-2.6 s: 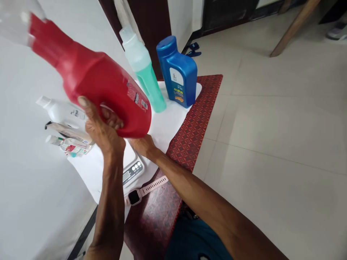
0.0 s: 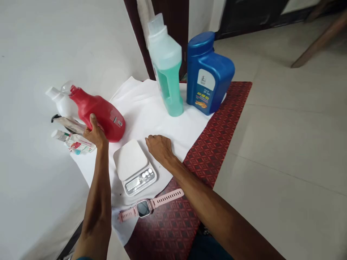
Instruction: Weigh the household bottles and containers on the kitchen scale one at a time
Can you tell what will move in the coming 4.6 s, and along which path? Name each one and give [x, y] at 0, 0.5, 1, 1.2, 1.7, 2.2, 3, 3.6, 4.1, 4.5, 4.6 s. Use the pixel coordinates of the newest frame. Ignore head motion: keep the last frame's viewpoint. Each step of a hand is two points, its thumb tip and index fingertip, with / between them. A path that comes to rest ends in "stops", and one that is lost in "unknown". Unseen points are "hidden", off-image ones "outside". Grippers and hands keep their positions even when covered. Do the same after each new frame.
translucent jug of green detergent: [167, 69] [167, 69] [165, 64] [160, 72] [110, 90] [90, 144] [91, 150] [48, 154] [70, 151] [75, 140] [75, 142]
left hand: [88, 114]/[96, 127] [106, 108]/[91, 113] [183, 58]/[181, 81] [159, 64]/[162, 86] [98, 86]/[102, 117] [70, 171]/[78, 181] [22, 203]/[60, 184] [16, 183]/[49, 191] [49, 162]/[62, 174] [57, 149]/[67, 158] [62, 156]/[63, 162]

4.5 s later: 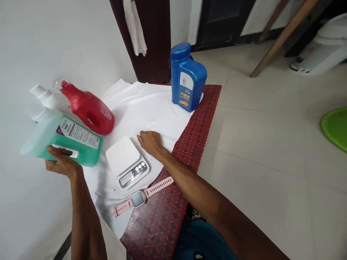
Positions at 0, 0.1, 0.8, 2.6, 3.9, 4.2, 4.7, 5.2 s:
translucent jug of green detergent: [65, 139] [65, 141] [65, 141] [65, 141] [65, 141] [65, 141] [62, 148] [57, 152]
blue shampoo bottle: [188, 79] [188, 79] [185, 83] [103, 147] [102, 100] stops
left hand: [48, 147]/[58, 157] [53, 153]/[53, 161] [96, 148]/[103, 158] [101, 149]/[104, 161] [103, 149]/[107, 160] [108, 156]/[106, 164] [76, 186]/[78, 186] [72, 188]/[81, 180]
right hand: [138, 135]/[140, 138] [139, 132]/[140, 133] [176, 84]/[189, 76] [99, 159]/[111, 141] [76, 148]/[81, 141] [41, 178]/[54, 159] [31, 173]/[53, 170] [23, 160]/[61, 164]

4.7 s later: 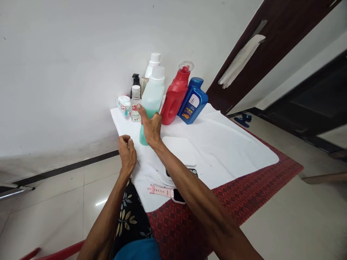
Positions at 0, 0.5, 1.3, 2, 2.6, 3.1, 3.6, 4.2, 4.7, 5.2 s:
translucent jug of green detergent: [152, 105] [164, 106] [210, 121] [211, 120] [268, 118] [317, 128] stops
left hand: [129, 140]/[129, 140] [130, 138]/[132, 138] [136, 135]/[137, 137] [142, 135]/[140, 137] [145, 135]/[141, 137] [145, 135]/[142, 137] [144, 135]/[142, 137] [174, 113]/[162, 112] [191, 91]/[177, 100] [198, 99]/[178, 108]
right hand: [138, 106]/[136, 115] [182, 96]/[174, 119] [259, 117]/[236, 141] [300, 132]/[260, 131] [271, 119]/[273, 135] [324, 125]/[321, 141] [337, 132]/outside [213, 128]/[211, 133] [206, 127]/[200, 132] [203, 130]/[197, 132]

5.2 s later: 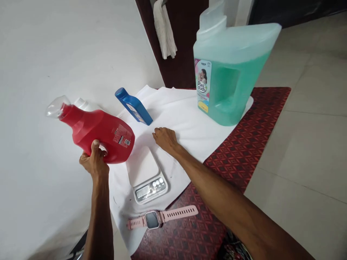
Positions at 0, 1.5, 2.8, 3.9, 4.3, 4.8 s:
red detergent bottle: [102, 134] [114, 157] [183, 93] stops
blue shampoo bottle: [134, 108] [134, 108] [134, 108] [127, 118] [104, 140] [120, 161]
left hand: [97, 138]/[95, 150] [95, 174]/[105, 178] [183, 91]/[184, 111] [124, 118]/[119, 119] [100, 152]/[93, 146] [118, 174]/[109, 164]
right hand: [154, 133]/[155, 135] [160, 155]/[163, 155] [173, 169]/[169, 168] [171, 167]/[172, 169] stops

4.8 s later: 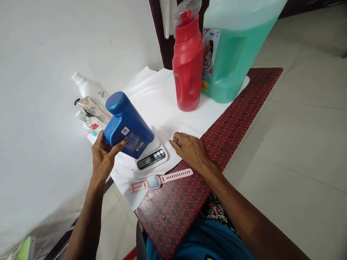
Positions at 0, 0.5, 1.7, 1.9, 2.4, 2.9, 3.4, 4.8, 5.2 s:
blue shampoo bottle: [128, 129] [130, 127] [166, 74] [166, 55] stops
beige squeeze tube: [93, 110] [93, 110] [93, 110] [93, 110] [93, 108] [103, 116] [128, 136] [175, 87] [167, 86]
left hand: [126, 140]/[116, 133] [127, 142]/[111, 126] [171, 81]/[159, 80] [133, 90]/[113, 82] [108, 109]/[88, 107] unknown

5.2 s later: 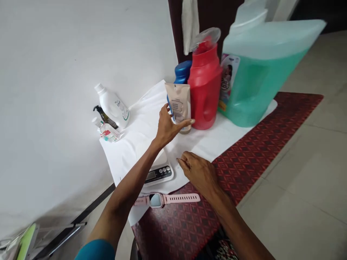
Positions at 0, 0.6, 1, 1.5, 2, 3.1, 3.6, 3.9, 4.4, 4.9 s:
clear bottle with white cap: [105, 128] [105, 128] [106, 129] [111, 136] [139, 146] [181, 129] [198, 121] [195, 123] stops
left hand: [194, 118]/[171, 102] [110, 131]/[92, 130] [116, 131]/[105, 130] [125, 139]/[114, 132] [153, 155]/[140, 140] [190, 141]/[177, 129] [209, 132]/[192, 120] [205, 138]/[185, 121] [108, 133]/[88, 131] unknown
right hand: [180, 158]/[182, 164] [177, 158]/[186, 166] [177, 157]/[186, 166] [178, 157]/[185, 165] [179, 157]/[184, 164] [178, 156]/[182, 164] [177, 159]/[179, 163] [179, 160]/[182, 165] [178, 159]/[187, 170] [177, 158]/[187, 170]

